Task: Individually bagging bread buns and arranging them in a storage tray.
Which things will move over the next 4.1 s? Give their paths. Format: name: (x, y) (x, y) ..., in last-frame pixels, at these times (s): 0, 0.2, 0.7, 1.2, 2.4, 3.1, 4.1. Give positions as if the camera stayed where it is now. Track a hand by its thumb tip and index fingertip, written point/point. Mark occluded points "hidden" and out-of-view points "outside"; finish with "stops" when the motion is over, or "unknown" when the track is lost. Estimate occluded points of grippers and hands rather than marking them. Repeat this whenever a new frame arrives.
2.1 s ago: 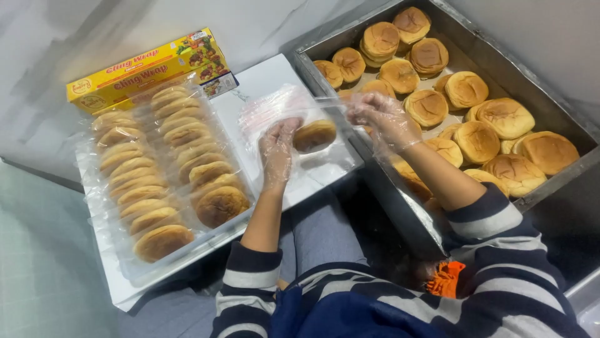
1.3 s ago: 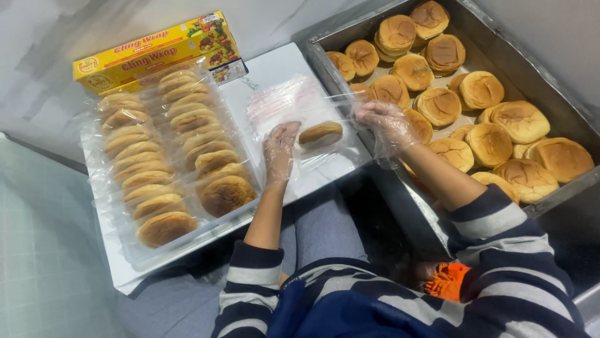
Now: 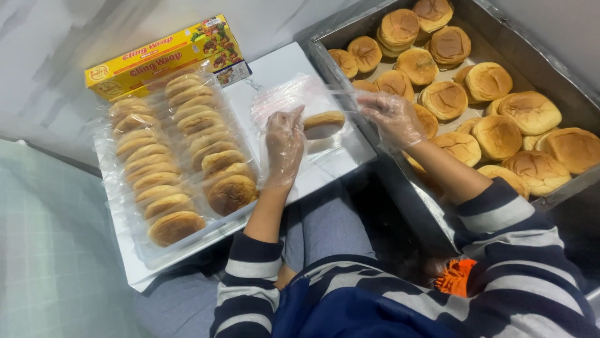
bread bun in clear bag: (323, 123) (325, 127) (338, 128) (346, 137) (331, 153) (226, 113) (151, 52)
left hand: (298, 122)/(303, 113) (301, 121)/(305, 114) (300, 121)/(300, 123) (326, 138)/(324, 135) (296, 133)/(306, 135) (210, 118)/(215, 120) (140, 60)/(136, 47)
right hand: (363, 112)/(358, 101) (364, 109)/(356, 101) (371, 96)/(370, 105) (380, 98)/(375, 107) (359, 118)/(360, 129) (374, 97)/(354, 106) (354, 102)/(348, 109)

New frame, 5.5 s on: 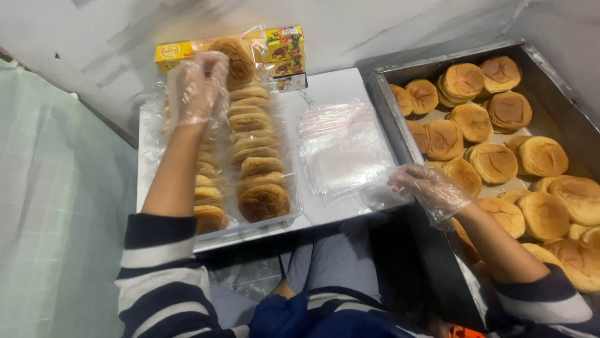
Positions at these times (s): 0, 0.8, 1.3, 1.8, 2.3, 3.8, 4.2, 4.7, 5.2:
clear plastic bag: hidden (354, 162) (356, 164) (380, 170) (393, 206) (389, 210) (387, 208) (397, 209) (397, 213)
left hand: (226, 64)/(226, 61) (367, 203)/(366, 189) (362, 192)/(358, 187) (371, 187)/(373, 188) (379, 217)/(378, 219) (351, 187)/(361, 173) (349, 190)/(364, 178) (352, 178)/(373, 174) (355, 180)/(374, 170)
right hand: (396, 177)/(391, 182) (404, 184)/(397, 177) (409, 178)/(396, 177) (429, 164)/(397, 172) (424, 175)/(425, 169) (420, 188)/(423, 176) (424, 187)/(412, 178) (434, 187)/(397, 180) (425, 177)/(381, 188)

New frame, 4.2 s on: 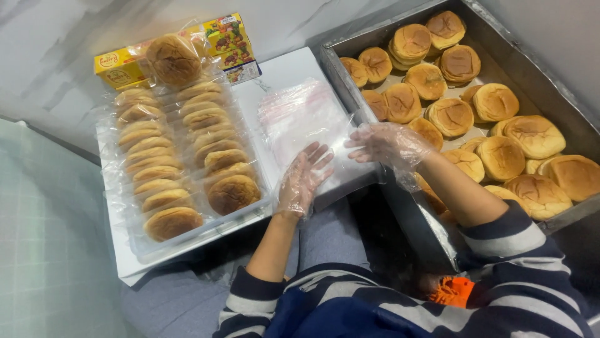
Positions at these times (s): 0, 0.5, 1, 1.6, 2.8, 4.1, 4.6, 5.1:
round golden bread bun: (352, 72) (352, 72) (352, 72) (352, 72) (350, 60) (401, 87) (384, 109) (363, 122)
clear plastic bag: (339, 164) (347, 164) (349, 168) (342, 168) (338, 156) (334, 151) (338, 151) (352, 148)
left hand: (300, 154)/(315, 142) (300, 142)/(322, 136) (304, 144)/(323, 133) (290, 144)/(301, 143) (288, 138)/(296, 134) (280, 136)/(292, 130) (287, 128)/(301, 122) (320, 132)/(339, 131)
right hand: (367, 138)/(357, 133) (373, 134)/(344, 137) (364, 128)/(330, 147) (374, 123)/(339, 139) (358, 57)/(358, 62) (427, 87)/(429, 79) (410, 104)/(405, 95) (386, 118)/(387, 111)

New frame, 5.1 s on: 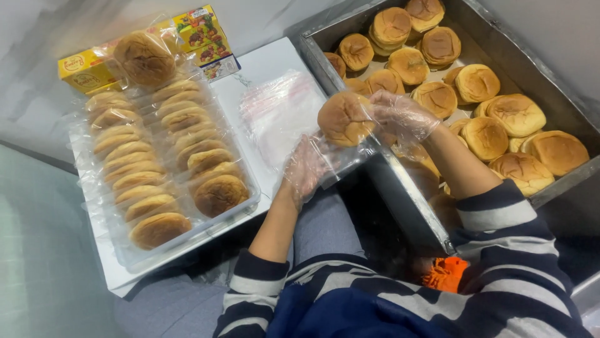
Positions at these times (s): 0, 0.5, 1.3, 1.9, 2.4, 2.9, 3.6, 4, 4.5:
round golden bread bun: (346, 118) (321, 135) (324, 126) (312, 134) (318, 134) (322, 137) (315, 139) (322, 144) (337, 159)
clear plastic bag: (337, 146) (326, 141) (323, 132) (313, 134) (317, 131) (321, 130) (315, 138) (322, 141) (338, 158)
left hand: (303, 131)/(323, 129) (299, 132)/(316, 131) (294, 121)/(294, 118) (285, 116)/(292, 117) (284, 118)/(289, 116) (285, 127)/(291, 124) (282, 131)/(289, 131) (279, 128)/(282, 129) (311, 152)/(313, 137)
right hand: (370, 113)/(370, 105) (372, 97)/(357, 109) (359, 106)/(363, 109) (361, 119)/(361, 120) (356, 114)/(356, 114) (353, 115)/(362, 110) (349, 119)/(352, 115) (351, 113)/(352, 121) (361, 116)/(360, 121)

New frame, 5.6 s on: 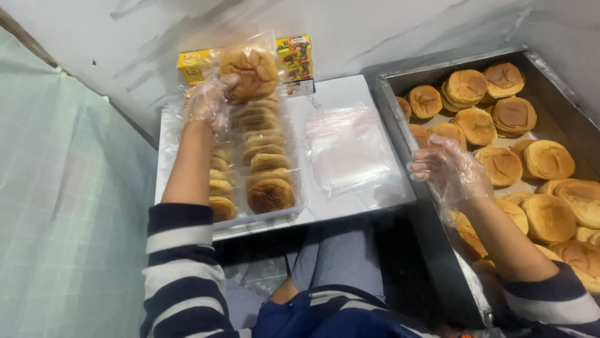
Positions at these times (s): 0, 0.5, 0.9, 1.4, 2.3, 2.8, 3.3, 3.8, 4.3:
clear plastic bag: hidden hidden hidden hidden (352, 150) (356, 152) (362, 164) (366, 176) (370, 192)
left hand: (245, 70)/(224, 61) (246, 80)/(230, 77) (242, 78)/(233, 76) (209, 72)/(208, 71) (366, 190)/(360, 174) (365, 191)/(360, 173) (359, 187)/(364, 172) (334, 159)/(336, 145) (347, 169)/(360, 160)
right hand: (451, 140)/(434, 140) (440, 141)/(421, 143) (432, 142)/(416, 146) (428, 143)/(415, 146) (403, 164)/(393, 165) (392, 173)/(381, 171) (418, 163)/(406, 153) (395, 195)/(384, 193) (405, 177)/(405, 167)

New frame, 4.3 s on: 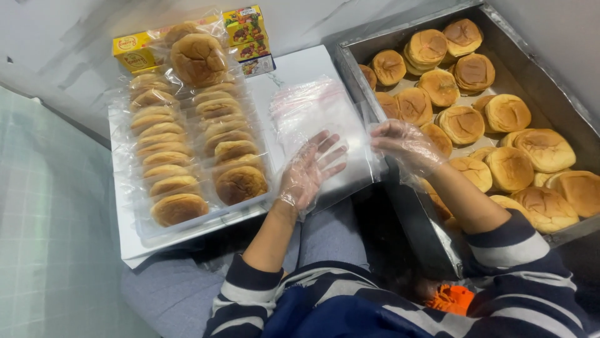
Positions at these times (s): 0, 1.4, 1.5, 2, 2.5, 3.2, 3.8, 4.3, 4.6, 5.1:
clear plastic bag: (341, 164) (345, 172) (347, 169) (343, 160) (348, 155) (354, 157) (352, 166) (354, 177) (353, 176) (341, 154)
left hand: (314, 143)/(326, 132) (325, 147)/(340, 133) (328, 148)/(340, 132) (311, 135)/(326, 125) (309, 140)/(325, 129) (309, 134)/(338, 129) (303, 134)/(339, 127) (317, 143)/(331, 127) (309, 140)/(325, 135) (287, 140)/(299, 133)
right hand: (374, 144)/(373, 134) (378, 142)/(383, 136) (377, 149)/(379, 141) (382, 152)/(382, 140) (408, 113)/(370, 123) (395, 121)/(349, 138) (386, 130)/(341, 146) (378, 135)/(335, 156) (381, 132)/(340, 151) (420, 100)/(393, 94)

